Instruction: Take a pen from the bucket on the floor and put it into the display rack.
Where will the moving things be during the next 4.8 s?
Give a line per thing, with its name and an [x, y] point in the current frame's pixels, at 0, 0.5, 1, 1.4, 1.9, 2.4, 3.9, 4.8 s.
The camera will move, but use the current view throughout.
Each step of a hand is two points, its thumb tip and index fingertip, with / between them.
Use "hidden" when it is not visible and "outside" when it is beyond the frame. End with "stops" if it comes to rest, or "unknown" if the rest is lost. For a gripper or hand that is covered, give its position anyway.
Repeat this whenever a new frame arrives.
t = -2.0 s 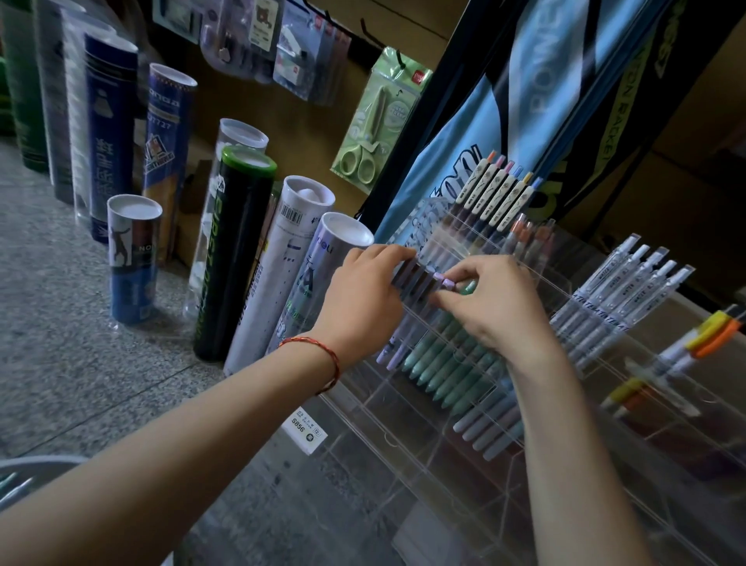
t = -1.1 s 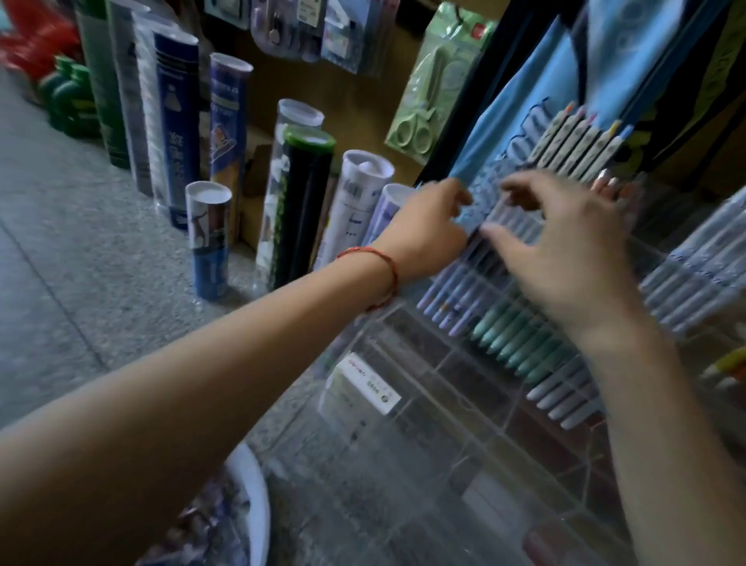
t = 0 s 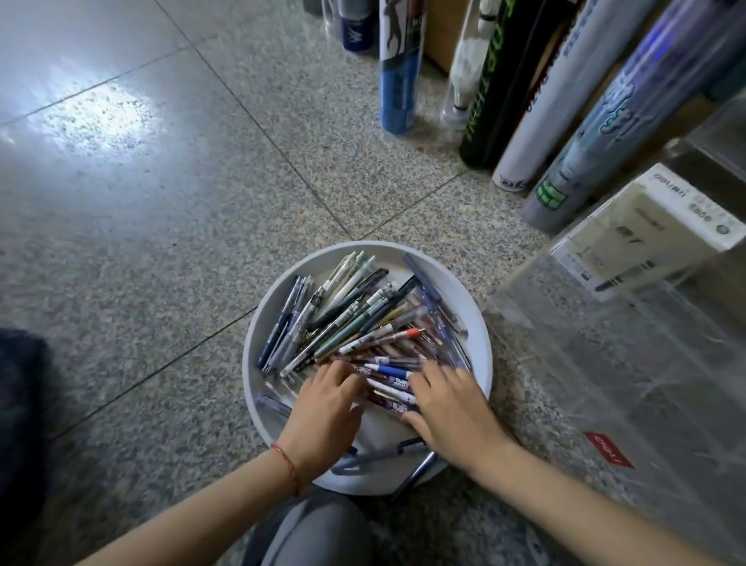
white retractable pen: [390, 393] [380, 400] [408, 351] [479, 336] outside hidden hidden hidden
purple capped gel pen: [385, 404] [399, 382] [418, 354] [516, 356] hidden hidden hidden hidden
left hand: [356, 423]/[361, 396] [351, 421]/[355, 387] [407, 378]/[400, 391] [533, 366]/[556, 371] unknown
right hand: [408, 447]/[421, 406] [419, 423]/[414, 414] [415, 361]/[413, 335] [546, 297]/[534, 256] unknown

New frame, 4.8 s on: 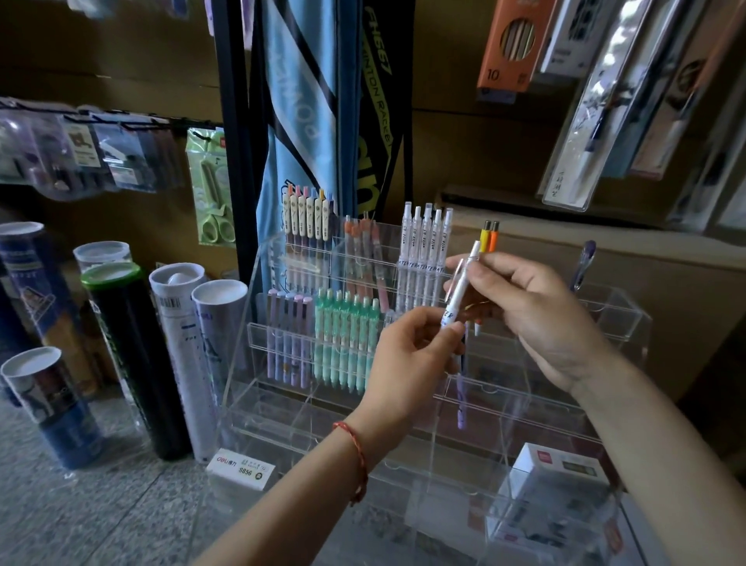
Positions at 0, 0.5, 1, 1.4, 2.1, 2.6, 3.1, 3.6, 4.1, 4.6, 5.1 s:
white retractable pen: [455, 301] [499, 170] [447, 257] [446, 249] hidden hidden hidden hidden hidden hidden [448, 270]
purple capped gel pen: hidden hidden hidden hidden hidden hidden outside outside outside [152, 560] [498, 264]
purple capped gel pen: hidden hidden hidden hidden hidden hidden hidden outside outside outside [382, 302]
left hand: [459, 323]/[467, 331] [455, 223]/[459, 216] [403, 242]/[406, 173] [400, 241]/[404, 171] [268, 311]/[298, 290] outside outside outside outside outside [402, 305]/[419, 301]
right hand: [466, 267]/[442, 263] [529, 131]/[535, 110] [451, 227]/[445, 213] [448, 215]/[443, 205] [328, 231]/[320, 215] outside outside outside outside [142, 508]/[150, 494] [519, 231]/[523, 190]

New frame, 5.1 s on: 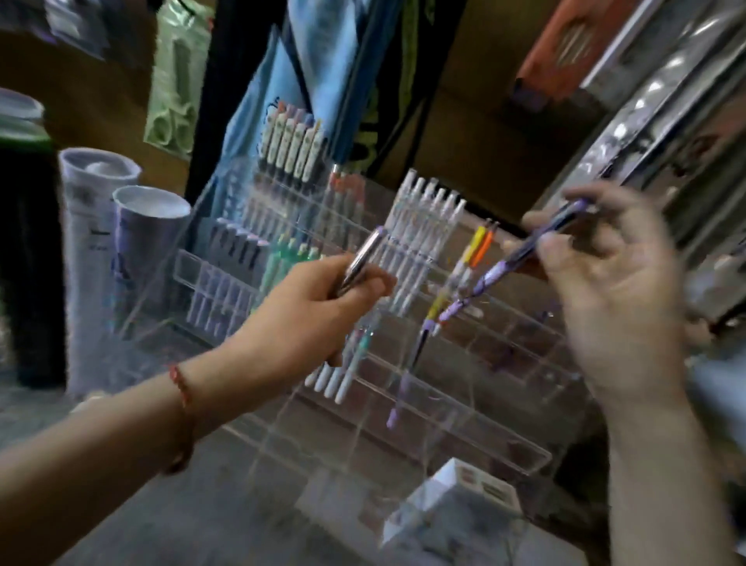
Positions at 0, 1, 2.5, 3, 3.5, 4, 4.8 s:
purple capped gel pen: [511, 261] [423, 372] stops
purple capped gel pen: [357, 268] [409, 324] [458, 350] [454, 353] [431, 389] [449, 357] [451, 354]
left hand: [379, 279]/[399, 280] [421, 325]/[432, 326] [405, 359]/[433, 301] [392, 362]/[428, 301] [396, 364]/[429, 306] [387, 367]/[425, 303] [386, 365]/[426, 305]
right hand: [537, 233]/[565, 186] [429, 346]/[434, 327] [469, 315]/[476, 285] [459, 319]/[471, 300] [440, 347]/[450, 339] [467, 312]/[466, 301] [472, 314]/[467, 299]

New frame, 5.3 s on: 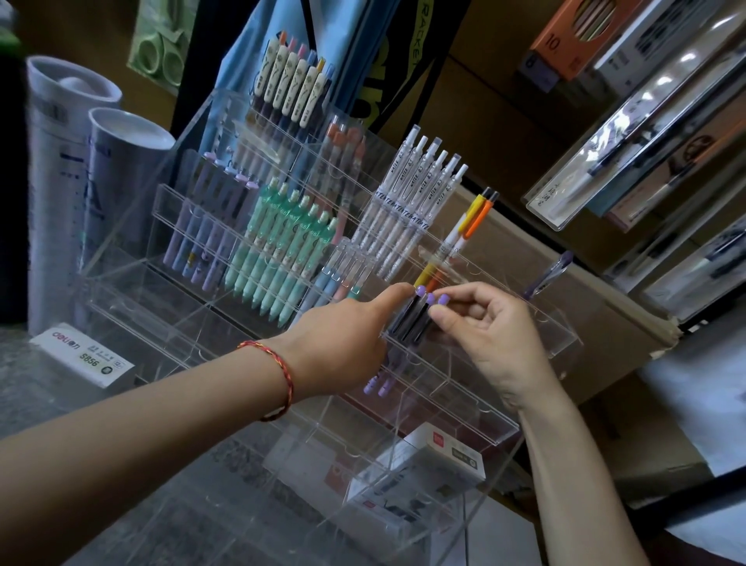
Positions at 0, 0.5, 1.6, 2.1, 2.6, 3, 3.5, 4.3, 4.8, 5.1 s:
purple capped gel pen: hidden hidden hidden hidden hidden hidden outside [435, 268] [458, 316] [454, 322]
left hand: [369, 326]/[414, 272] [382, 324]/[423, 264] outside outside outside outside outside [396, 305]/[398, 316] [395, 326]/[433, 269] [392, 326]/[435, 270]
right hand: [427, 311]/[432, 296] [425, 288]/[449, 221] outside outside outside outside outside [474, 227]/[487, 199] [464, 289]/[472, 276] [455, 296]/[474, 286]

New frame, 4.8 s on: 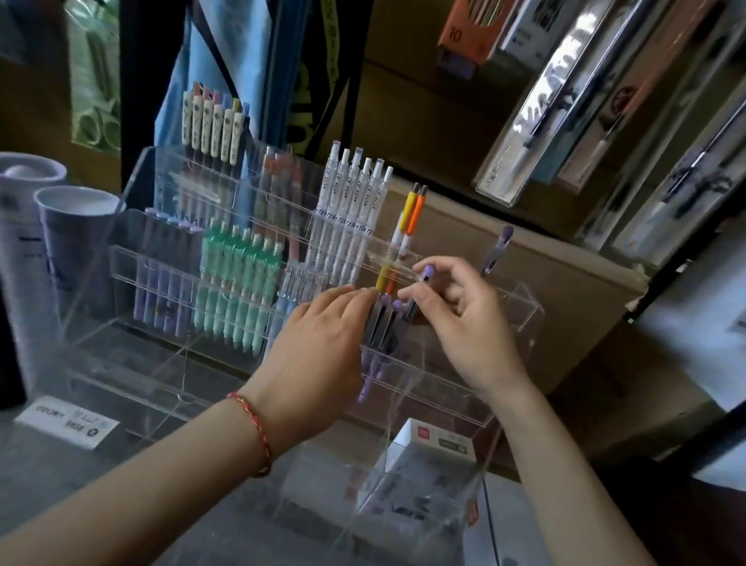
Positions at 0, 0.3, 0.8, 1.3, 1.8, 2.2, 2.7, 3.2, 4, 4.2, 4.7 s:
purple capped gel pen: [408, 310] [411, 316] [407, 315] [402, 327] [409, 315] [403, 323] [412, 310] [410, 317] [403, 345] [403, 354] hidden
left hand: [354, 332]/[380, 270] [351, 333]/[382, 271] [350, 328]/[381, 269] [345, 336]/[380, 272] [349, 340]/[379, 274] [345, 341]/[378, 275] [345, 347]/[376, 279] [343, 348]/[378, 277] [345, 343]/[379, 275] [337, 341]/[378, 275] outside
right hand: [410, 284]/[412, 270] [406, 291]/[420, 278] [403, 294]/[415, 280] [408, 298]/[411, 287] [416, 290]/[416, 278] [405, 300]/[408, 289] [412, 290]/[415, 278] [409, 296]/[412, 283] [388, 333]/[397, 320] [384, 358]/[387, 306] outside

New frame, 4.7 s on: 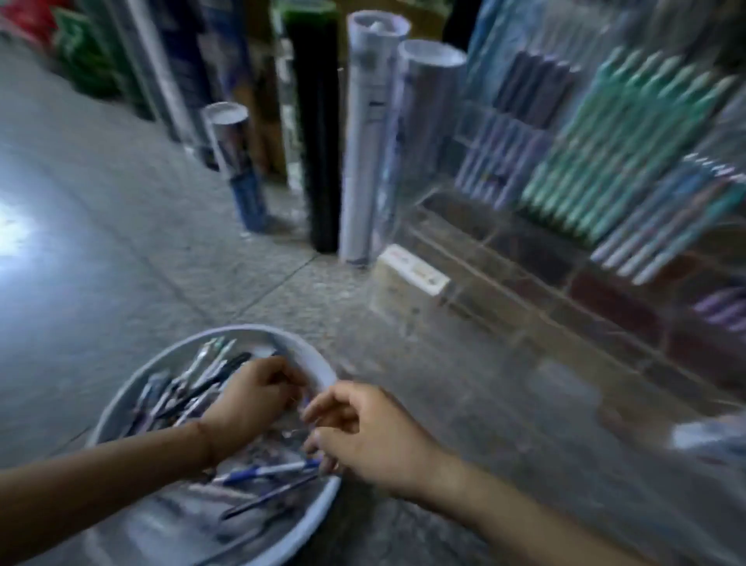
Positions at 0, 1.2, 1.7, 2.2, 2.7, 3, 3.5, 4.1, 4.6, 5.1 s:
dark blue pen with silver top: [270, 496] [264, 443] [309, 407] outside outside outside outside outside outside outside
blue and white ballpoint pen: [268, 470] [257, 454] [341, 422] outside outside hidden hidden hidden hidden hidden
left hand: [301, 390]/[300, 398] [261, 470]/[264, 484] [340, 436]/[333, 450] [711, 256]/[715, 291] outside outside outside outside outside unknown
right hand: [315, 437]/[308, 426] [278, 443]/[272, 418] [322, 364]/[312, 354] outside outside unknown

